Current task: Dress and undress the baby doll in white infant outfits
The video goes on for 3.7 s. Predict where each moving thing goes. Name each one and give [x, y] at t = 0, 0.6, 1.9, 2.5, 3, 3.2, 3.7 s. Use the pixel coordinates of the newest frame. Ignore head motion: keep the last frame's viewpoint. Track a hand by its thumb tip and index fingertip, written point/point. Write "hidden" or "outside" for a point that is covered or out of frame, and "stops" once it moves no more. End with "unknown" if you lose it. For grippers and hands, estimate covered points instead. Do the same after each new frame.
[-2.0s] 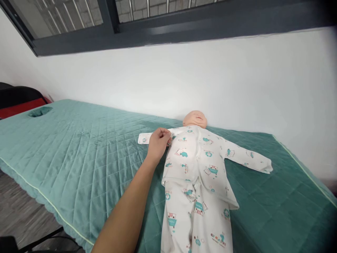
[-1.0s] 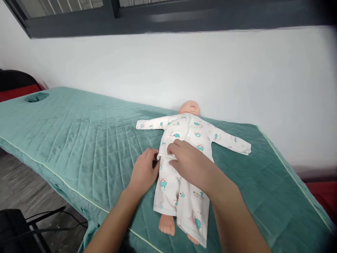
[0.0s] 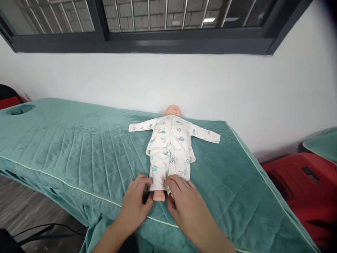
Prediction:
white baby romper with teal print: [170, 167] [167, 170] [168, 173] [168, 168] [169, 175] stops
left hand: [152, 190]/[153, 187] [144, 195]/[146, 198] [147, 207]/[150, 194] [146, 201]/[150, 198] [137, 145]/[136, 134] [136, 133]/[135, 124] [130, 130]/[131, 125]
right hand: [171, 194]/[162, 188] [168, 200]/[159, 196] [182, 208]/[179, 194] [170, 199]/[162, 199] [198, 153]/[201, 145] [205, 143]/[213, 135] [206, 142]/[216, 137]

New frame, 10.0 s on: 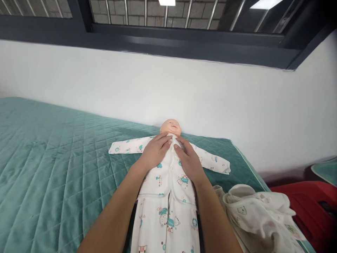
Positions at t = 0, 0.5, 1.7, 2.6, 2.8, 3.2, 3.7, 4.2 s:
left hand: [171, 141]/[173, 137] [171, 141]/[175, 137] [172, 143]/[177, 141] [176, 150]/[175, 153] [177, 149]/[172, 153] [176, 157]/[173, 165] [170, 172]/[174, 169] [171, 173]/[173, 169]
right hand: [176, 144]/[175, 138] [177, 145]/[174, 139] [175, 146]/[175, 134] [174, 150]/[175, 137] [175, 152]/[173, 139] [175, 163]/[175, 138] [172, 171]/[177, 146] [171, 169]/[175, 146]

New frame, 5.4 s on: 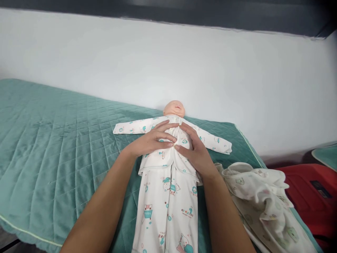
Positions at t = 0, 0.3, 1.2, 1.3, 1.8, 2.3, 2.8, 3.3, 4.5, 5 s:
white baby jacket with teal print: [173, 146] [173, 146] [173, 146] [173, 146] [173, 147] [173, 146] [173, 146] [173, 146] [173, 146] [166, 151]
left hand: [175, 144]/[178, 145] [175, 145]/[176, 145] [174, 147]/[173, 147] [174, 149]/[174, 148] [173, 150]/[176, 146] [172, 149]/[177, 145] [172, 147]/[175, 147] [172, 147]/[176, 146] [175, 146]/[177, 145] [175, 143]/[171, 142]
right hand: [176, 145]/[180, 127] [177, 144]/[180, 127] [176, 145]/[179, 128] [177, 145]/[179, 128] [176, 145]/[179, 128] [175, 146]/[178, 128] [175, 146]/[177, 129] [175, 146]/[178, 128] [177, 145]/[178, 143] [186, 141]/[188, 143]

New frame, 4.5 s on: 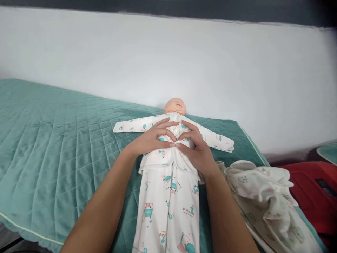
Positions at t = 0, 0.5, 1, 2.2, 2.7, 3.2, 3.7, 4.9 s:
baby doll: [174, 143] [174, 143] [174, 143] [174, 143] [174, 143] [181, 143] [183, 146] [177, 145]
white baby jacket with teal print: [174, 144] [167, 149] [152, 141] [144, 145] [143, 148] [148, 145] [150, 146] [145, 148]
white baby romper with teal print: [170, 202] [170, 202] [170, 202] [170, 202] [170, 202] [176, 175] [178, 180] [175, 176]
left hand: [176, 145]/[178, 143] [176, 142]/[172, 140] [160, 123]/[156, 124] [141, 119]/[145, 115] [143, 118]/[143, 119] [138, 119]/[143, 114] [136, 124]/[141, 123] [143, 125]/[145, 117]
right hand: [177, 143]/[179, 141] [187, 139]/[189, 141] [200, 129]/[198, 131] unknown

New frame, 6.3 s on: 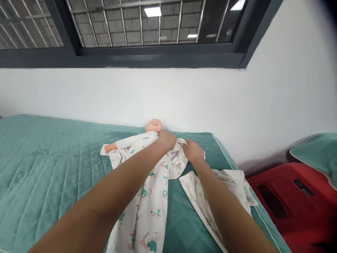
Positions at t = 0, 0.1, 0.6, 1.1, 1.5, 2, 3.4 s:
baby doll: [146, 146] [147, 147] [146, 146] [144, 143] [138, 141] [136, 142] [147, 150]
white baby romper with teal print: [148, 200] [149, 200] [149, 199] [146, 196] [141, 195] [140, 197] [148, 181]
left hand: [172, 146]/[174, 143] [173, 147]/[175, 144] [174, 148]/[177, 145] [171, 145]/[175, 141] [165, 140]/[168, 136] [166, 141]/[169, 136] [143, 134]/[142, 131]
right hand: [186, 144]/[185, 146] [185, 144]/[184, 146] [184, 144]/[184, 147] [188, 147]/[185, 146] [189, 146]/[187, 144] [184, 144]/[185, 142] [158, 144]/[161, 137]

